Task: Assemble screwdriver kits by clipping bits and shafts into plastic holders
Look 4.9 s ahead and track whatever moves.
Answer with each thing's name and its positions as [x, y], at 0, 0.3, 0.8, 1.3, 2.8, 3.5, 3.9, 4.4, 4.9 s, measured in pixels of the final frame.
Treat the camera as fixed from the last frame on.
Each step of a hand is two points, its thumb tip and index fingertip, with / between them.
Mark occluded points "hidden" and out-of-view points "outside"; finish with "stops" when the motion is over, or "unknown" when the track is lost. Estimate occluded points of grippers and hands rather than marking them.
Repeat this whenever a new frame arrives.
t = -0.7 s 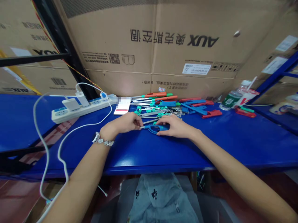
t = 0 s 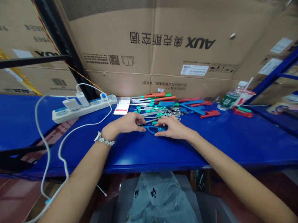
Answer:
blue long-neck lighter with metal tube: [150, 128] [152, 129] [153, 130] [152, 129] [162, 112] [140, 106] [145, 116] [154, 114] [155, 114]
left hand: [145, 130]/[145, 126] [158, 135]/[154, 129] [157, 136]/[153, 129] [156, 137]/[153, 130] [157, 106]/[152, 117] [153, 103]/[150, 108] [154, 112]/[153, 114] [154, 116]/[154, 116] [154, 118]/[155, 116]
right hand: [155, 135]/[156, 129] [155, 135]/[154, 128] [162, 127]/[162, 127] [157, 127]/[161, 128] [163, 121]/[162, 124] [158, 122]/[157, 121] [154, 124]/[153, 123] [181, 101]/[178, 103] [172, 105]/[173, 106]

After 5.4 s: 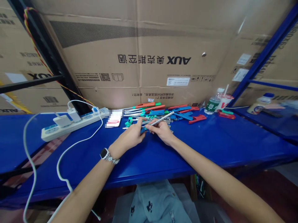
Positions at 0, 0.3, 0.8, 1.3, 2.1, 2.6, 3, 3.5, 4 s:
blue long-neck lighter with metal tube: [145, 129] [145, 128] [148, 126] [147, 126] [150, 126] [149, 131] [144, 143] [147, 141] [153, 141]
black and yellow screwdriver: [159, 134] [159, 134] [159, 134] [159, 134] hidden hidden hidden [163, 126] [158, 119]
green plastic collar: hidden hidden hidden [155, 120] [159, 118] [143, 126] [140, 132] [136, 139] hidden
left hand: [144, 132]/[147, 121] [144, 132]/[149, 121] [151, 130]/[152, 120] [140, 131]/[140, 130] [146, 131]/[148, 127] [125, 127]/[127, 134] [147, 126]/[142, 134] [152, 122]/[146, 129] [158, 144]/[159, 140]
right hand: [145, 126]/[149, 127] [142, 128]/[148, 127] [150, 119]/[152, 123] [157, 113]/[161, 119] [149, 120]/[151, 123] [143, 137]/[148, 131] [141, 149]/[139, 137] [160, 130]/[159, 126] [156, 122]/[157, 120]

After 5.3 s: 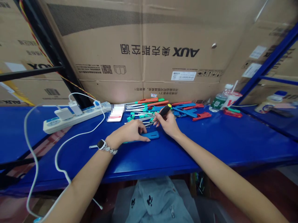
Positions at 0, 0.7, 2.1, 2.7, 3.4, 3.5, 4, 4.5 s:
black and yellow screwdriver: [164, 111] [171, 108] [163, 111] [160, 111] [157, 111] [157, 111] stops
left hand: [150, 140]/[146, 135] [150, 126]/[150, 129] [155, 138]/[152, 133] [154, 122]/[152, 119] [160, 102]/[165, 102] [163, 104]/[164, 100] [162, 100]/[167, 103] [165, 104]/[164, 104]
right hand: [154, 112]/[158, 114] [161, 106]/[165, 109] [153, 114]/[158, 114] [150, 117]/[153, 114] [152, 118]/[155, 121] [152, 118]/[156, 120] [153, 118]/[154, 118] [151, 119]/[154, 111]

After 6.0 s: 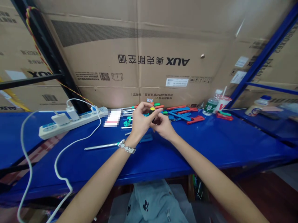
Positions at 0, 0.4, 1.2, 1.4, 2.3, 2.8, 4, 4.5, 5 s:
black and yellow screwdriver: [152, 113] [151, 115] [152, 114] [151, 116] [144, 111] [144, 112] [150, 111] [159, 126] [159, 130]
left hand: [163, 109]/[154, 107] [155, 105]/[161, 108] [163, 113]/[152, 111] [157, 107]/[159, 107] [154, 106]/[152, 105] [152, 105]/[154, 104] [144, 105]/[144, 110] [150, 130]/[149, 130] [148, 130]/[147, 131]
right hand: [144, 124]/[155, 122] [147, 122]/[151, 124] [144, 124]/[151, 123] [145, 122]/[148, 123] [141, 120]/[149, 121] [141, 120]/[145, 123] [145, 116]/[147, 118] [158, 129]/[163, 134] [154, 133]/[161, 133]

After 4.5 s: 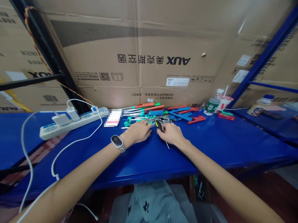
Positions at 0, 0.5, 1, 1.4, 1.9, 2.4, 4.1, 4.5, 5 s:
blue long-neck lighter with metal tube: [135, 140] [135, 140] [132, 142] [133, 125] [140, 128] [141, 131] [145, 132] stops
black and yellow screwdriver: [159, 127] [159, 131] [161, 130] [165, 148] stops
green plastic collar: hidden [120, 151] [119, 151] [129, 139] [150, 142] [155, 142] stops
left hand: [150, 131]/[149, 131] [149, 131]/[148, 132] [148, 131]/[147, 134] [151, 106]/[149, 108] [141, 106]/[141, 111] [142, 109]/[140, 117] [142, 110]/[140, 117] [143, 111]/[141, 117] [143, 113]/[142, 116]
right hand: [158, 130]/[163, 134] [154, 133]/[162, 134] [155, 126]/[162, 130] [143, 114]/[138, 117] [142, 110]/[143, 119] [144, 113]/[142, 120] [139, 118]/[143, 124] [141, 116]/[144, 123] [143, 115]/[146, 128]

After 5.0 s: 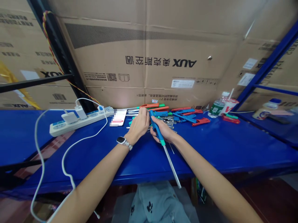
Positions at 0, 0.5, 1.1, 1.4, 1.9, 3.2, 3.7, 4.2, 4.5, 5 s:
blue long-neck lighter with metal tube: [158, 132] [157, 133] [157, 133] [159, 131] [163, 123] [159, 139] [161, 135] [168, 141] [163, 137] [157, 137]
green plastic collar: [163, 142] [162, 143] [162, 143] [163, 140] [161, 131] [151, 122] [154, 121] [124, 95] [142, 136] hidden
left hand: [148, 113]/[148, 117] [146, 112]/[146, 118] [147, 112]/[146, 120] [147, 115]/[143, 122] [154, 131]/[154, 126] [148, 109]/[148, 116] [156, 115]/[153, 121] [125, 92]/[127, 100] [145, 138]/[143, 136] [157, 139]/[152, 128]
right hand: [149, 115]/[152, 128] [147, 116]/[149, 124] [147, 116]/[148, 124] [152, 113]/[150, 121] [164, 107]/[161, 116] [147, 118]/[149, 126] [151, 114]/[150, 125] [155, 122]/[156, 131] [150, 120]/[151, 127] [145, 131]/[144, 124]

